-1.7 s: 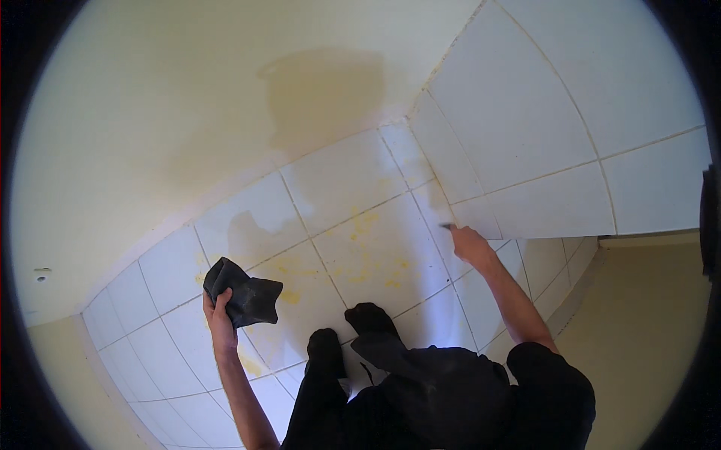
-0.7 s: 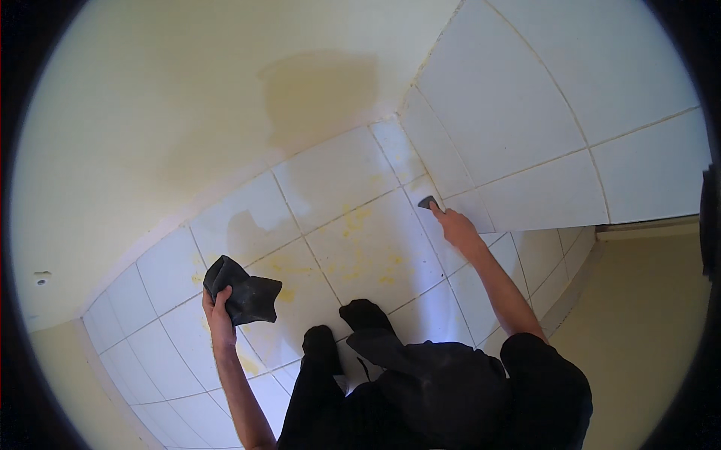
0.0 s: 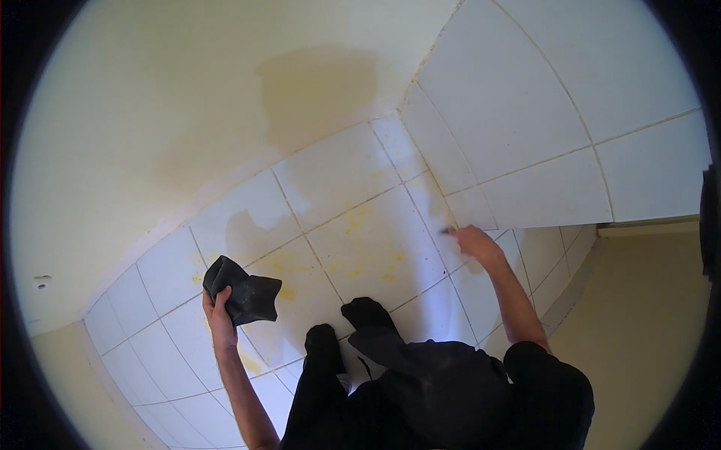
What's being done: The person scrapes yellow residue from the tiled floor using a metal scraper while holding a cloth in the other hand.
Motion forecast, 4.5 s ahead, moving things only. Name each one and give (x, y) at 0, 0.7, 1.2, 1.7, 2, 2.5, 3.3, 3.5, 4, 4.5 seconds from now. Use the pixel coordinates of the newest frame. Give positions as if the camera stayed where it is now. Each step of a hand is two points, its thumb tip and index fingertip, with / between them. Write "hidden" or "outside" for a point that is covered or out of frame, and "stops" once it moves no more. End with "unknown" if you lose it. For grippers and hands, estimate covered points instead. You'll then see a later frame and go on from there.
dark grey cloth: (243, 292) (246, 288) (246, 287) (241, 289) (243, 288) (246, 287) (262, 300) (287, 312) (257, 309) (255, 310)
metal scraper: (449, 232) (447, 214) (446, 214) (451, 238) (445, 210) (413, 238) (316, 314) (330, 284) (394, 126) (407, 124)
left hand: (227, 287)/(221, 274) (228, 284)/(222, 271) (227, 285)/(221, 271) (223, 287)/(217, 272) (225, 284)/(219, 270) (227, 285)/(221, 269) (264, 294)/(258, 274) (269, 304)/(277, 275) (243, 302)/(244, 274) (242, 303)/(243, 277)
right hand: (464, 246)/(456, 240) (453, 235)/(449, 215) (450, 226)/(447, 212) (452, 240)/(453, 222) (450, 238)/(451, 224) (454, 253)/(456, 253) (333, 312)/(339, 311) (350, 278)/(353, 276) (407, 145)/(403, 128) (422, 138)/(416, 128)

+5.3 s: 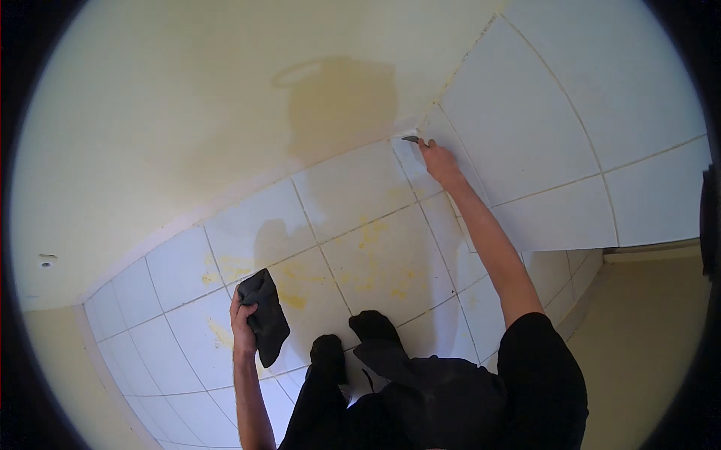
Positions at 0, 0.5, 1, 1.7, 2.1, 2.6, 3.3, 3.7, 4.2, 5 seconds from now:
dark grey cloth: (265, 315) (269, 315) (265, 315) (267, 314) (271, 307) (264, 314) (267, 309) (272, 308) (285, 303) (280, 303)
metal scraper: (416, 141) (416, 149) (411, 193) (439, 188) (423, 160) (429, 186) (436, 219) (428, 208) (425, 206) (425, 201)
left hand: (254, 306)/(256, 282) (255, 307)/(257, 282) (252, 306)/(253, 281) (253, 306)/(255, 281) (256, 299)/(257, 275) (251, 305)/(252, 280) (253, 299)/(255, 276) (261, 299)/(263, 274) (273, 294)/(277, 270) (268, 293)/(271, 271)
right hand: (430, 157)/(425, 142) (422, 163)/(422, 153) (420, 211)/(421, 208) (445, 207)/(445, 194) (425, 181)/(427, 166) (435, 206)/(437, 189) (448, 231)/(449, 232) (432, 224)/(437, 209) (428, 226)/(428, 204) (425, 208)/(426, 202)

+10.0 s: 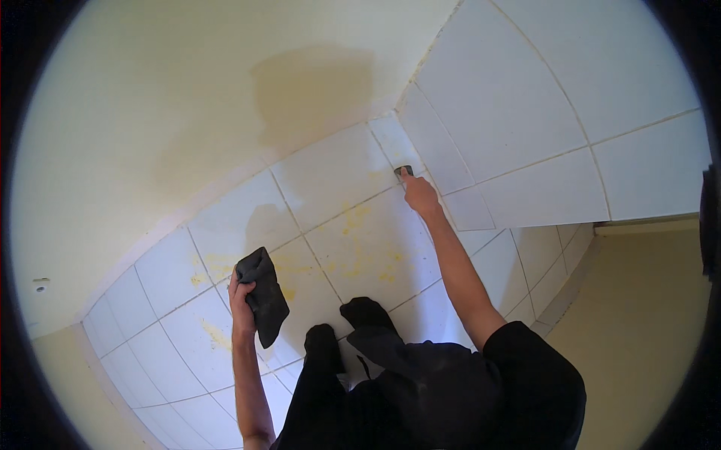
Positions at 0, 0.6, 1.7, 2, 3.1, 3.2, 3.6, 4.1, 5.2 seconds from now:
metal scraper: (404, 173) (407, 178) (401, 177) (399, 175) (403, 183) (406, 186) (403, 166) (407, 160) (399, 157)
right hand: (409, 186)/(405, 176) (415, 192)/(406, 174) (406, 193)/(401, 176) (407, 192)/(400, 176) (411, 203)/(403, 182) (412, 204)/(403, 183) (410, 181)/(405, 166) (417, 176)/(412, 173) (401, 173)/(401, 165)

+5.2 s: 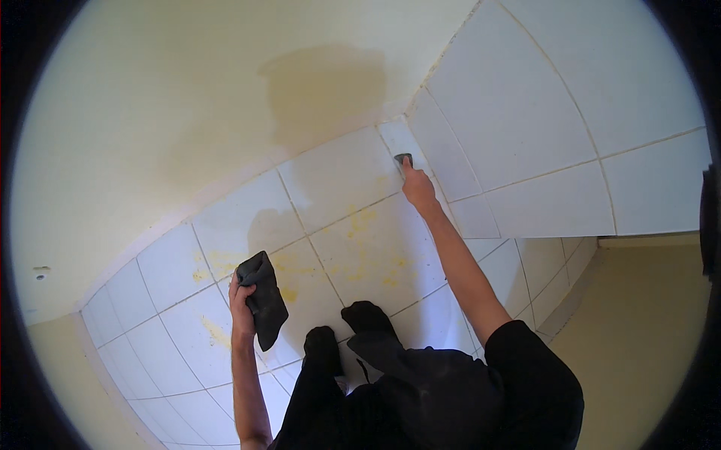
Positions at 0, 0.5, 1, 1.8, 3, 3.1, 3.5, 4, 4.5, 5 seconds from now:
metal scraper: (406, 162) (403, 155) (401, 152) (399, 158) (392, 158) (391, 152) (391, 154) (390, 155) (400, 150) (393, 154)
right hand: (407, 178)/(408, 170) (406, 165)/(405, 164) (409, 170)/(404, 154) (401, 164)/(399, 152) (393, 169)/(392, 157) (394, 165)/(394, 153) (390, 165)/(391, 156) (396, 167)/(391, 152) (413, 166)/(400, 149) (395, 165)/(392, 151)

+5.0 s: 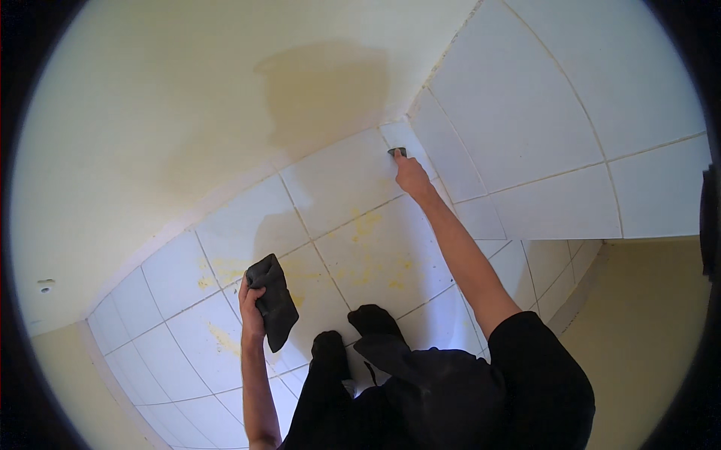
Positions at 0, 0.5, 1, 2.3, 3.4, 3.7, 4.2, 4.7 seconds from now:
dark grey cloth: (274, 300) (272, 301) (272, 299) (264, 303) (261, 304) (258, 308) stops
metal scraper: (399, 154) (401, 150) (401, 146) (399, 150) (398, 119) (400, 123) (427, 174) hidden
left hand: (259, 289)/(261, 267) (260, 290)/(263, 268) (262, 289)/(265, 267) (253, 291)/(255, 268) (248, 295)/(249, 273) stops
right hand: (401, 166)/(398, 152) (407, 162)/(400, 151) (406, 159)/(399, 147) (407, 167)/(403, 150) (409, 130)/(404, 126) (412, 128)/(411, 127) (425, 155)/(421, 155) (431, 174)/(431, 172)

